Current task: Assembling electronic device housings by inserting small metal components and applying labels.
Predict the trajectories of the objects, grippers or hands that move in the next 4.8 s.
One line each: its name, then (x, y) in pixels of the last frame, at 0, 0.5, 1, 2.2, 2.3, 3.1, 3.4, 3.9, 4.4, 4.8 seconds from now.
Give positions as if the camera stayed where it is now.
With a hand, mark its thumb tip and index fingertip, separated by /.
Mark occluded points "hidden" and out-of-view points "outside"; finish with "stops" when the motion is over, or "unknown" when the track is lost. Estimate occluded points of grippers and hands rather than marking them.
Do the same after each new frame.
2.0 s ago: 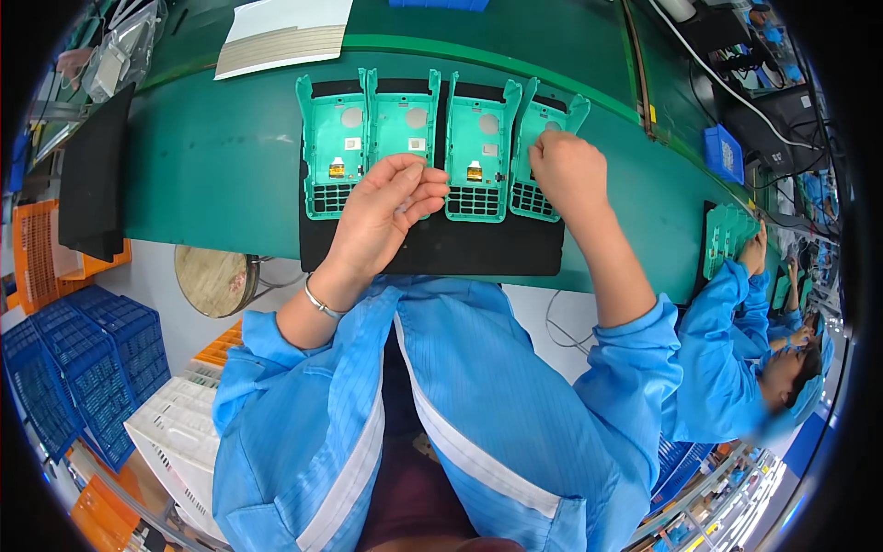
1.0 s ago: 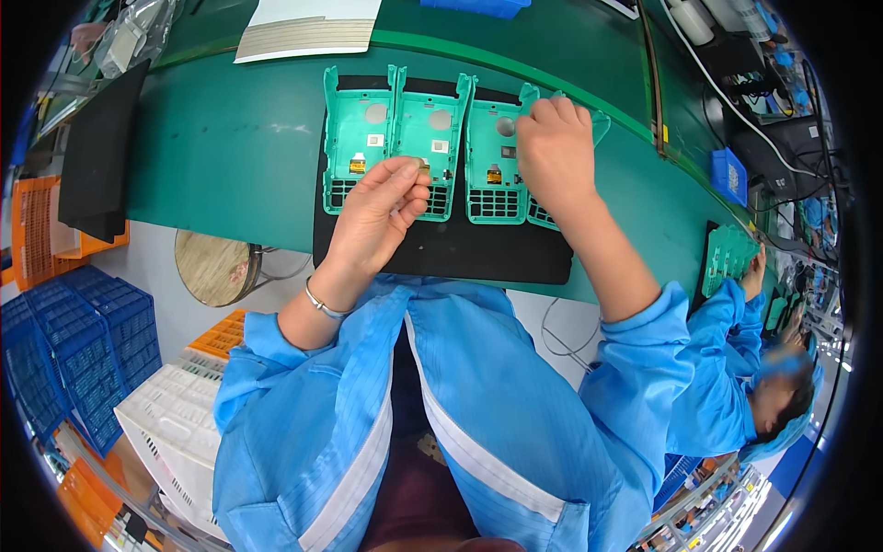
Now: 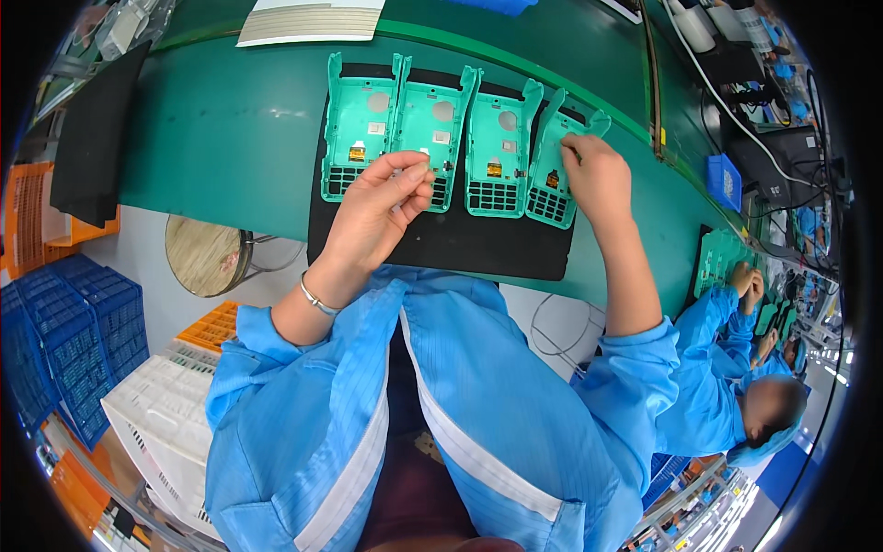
handful of small translucent parts: (397, 206) (393, 203) (390, 207) (423, 195) (419, 197) (414, 193) (389, 200) (378, 183) (388, 177) (386, 176)
left hand: (409, 167)/(422, 158) (403, 161)/(417, 157) (404, 166)/(416, 159) (432, 157)/(444, 156) (430, 158)/(441, 154) (416, 159)/(442, 147) (388, 163)/(409, 154) (363, 147)/(396, 136) (350, 140)/(403, 133) (350, 138)/(402, 129)
right hand: (566, 148)/(566, 147) (555, 142)/(559, 145) (543, 152)/(552, 163) (552, 168)/(546, 152) (536, 169)/(531, 153) (498, 142)/(500, 147) (490, 141)/(492, 144) (494, 151)/(488, 137) (428, 175)/(425, 164) (404, 183)/(404, 174)

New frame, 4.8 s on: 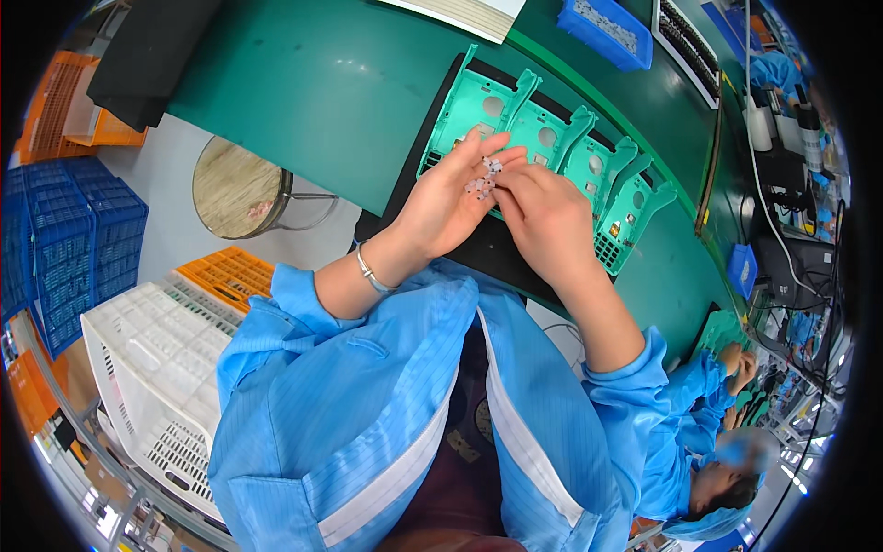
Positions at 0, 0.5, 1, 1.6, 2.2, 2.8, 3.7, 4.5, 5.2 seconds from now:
handful of small translucent parts: (483, 178) (465, 167) (441, 176) (419, 181) (406, 171) (394, 169) (383, 169) (384, 176) (377, 175)
left hand: (466, 131)/(508, 140) (461, 135)/(487, 131) (453, 135)/(472, 129) (430, 136)/(443, 133) (416, 128)/(427, 124) (399, 126)/(410, 123) (384, 128)/(397, 121) (389, 133)/(400, 128) (376, 128)/(391, 132)
right hand: (503, 192)/(507, 184) (542, 152)/(543, 147) (545, 150)/(548, 153) (523, 140)/(522, 146) (525, 152)/(520, 140) (531, 130)/(532, 121) (539, 134)/(538, 122) (481, 114)/(495, 123) (476, 110)/(480, 113)

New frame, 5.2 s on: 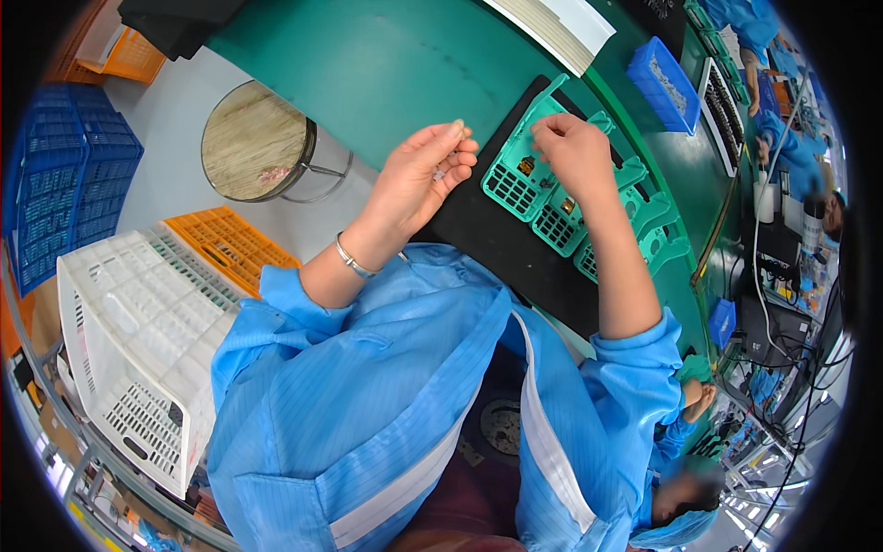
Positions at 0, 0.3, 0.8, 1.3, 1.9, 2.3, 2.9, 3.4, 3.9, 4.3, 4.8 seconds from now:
black foam mat: (549, 254) (549, 254) (549, 254) (549, 254) (549, 254) (549, 254) (549, 254) (549, 254) (552, 261) (565, 276) (673, 261)
green plastic housing: (528, 156) (528, 156) (528, 156) (528, 156) (528, 156) (528, 156) (528, 156) (528, 156) (537, 145) (577, 164) (735, 217)
green plastic housing: (564, 211) (564, 211) (564, 211) (564, 211) (564, 211) (564, 211) (564, 211) (564, 211) (601, 211) (643, 230) (731, 265)
green plastic housing: (625, 203) (625, 203) (625, 203) (625, 203) (625, 203) (625, 203) (625, 203) (625, 203) (602, 230) (631, 256) (703, 296)
green plastic housing: (654, 248) (654, 248) (654, 248) (654, 248) (654, 248) (654, 248) (654, 248) (654, 248) (619, 257) (639, 287) (681, 340)
handful of small translucent parts: (439, 172) (436, 172) (435, 173) (440, 173) (447, 173) (448, 168) (628, 44) hidden hidden hidden hidden
right hand: (540, 132)/(540, 135) (528, 132)/(529, 136) (526, 128)/(526, 139) (525, 131)/(527, 136) (526, 131)/(531, 133) (529, 160)/(524, 134) (623, 297)/(630, 284) (624, 307)/(632, 294) (625, 282)/(622, 265) (628, 307)/(628, 294) (643, 342)/(644, 332)

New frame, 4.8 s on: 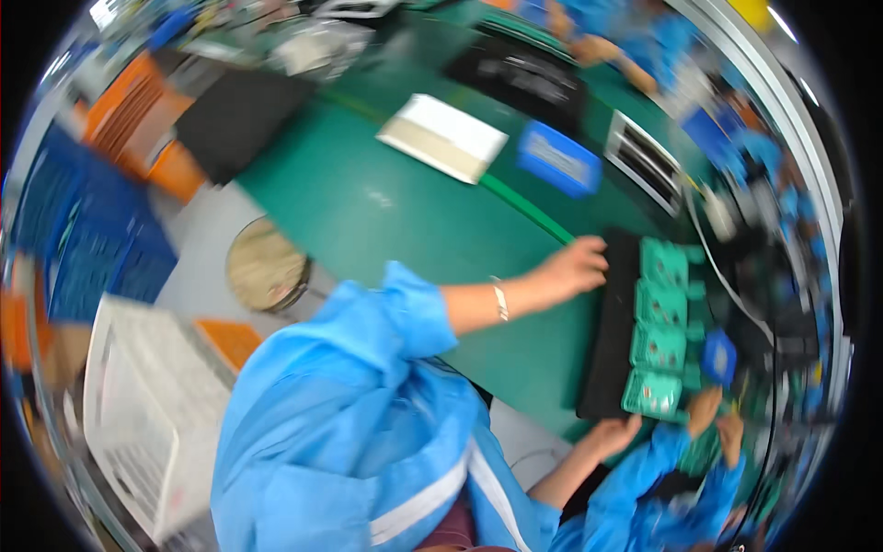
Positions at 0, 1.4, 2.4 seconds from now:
black foam mat: (628, 328) hidden (609, 339)
green plastic housing: (666, 265) hidden (653, 278)
green plastic housing: (661, 346) hidden (644, 356)
green plastic housing: (657, 395) hidden (636, 397)
black foam mat: (241, 117) (409, 244) (504, 281)
left hand: (589, 278)/(593, 243) (425, 356)/(434, 338) (234, 160)/(234, 153)
right hand: (633, 415)/(632, 406) (534, 168)/(537, 152) (457, 330)/(469, 297)

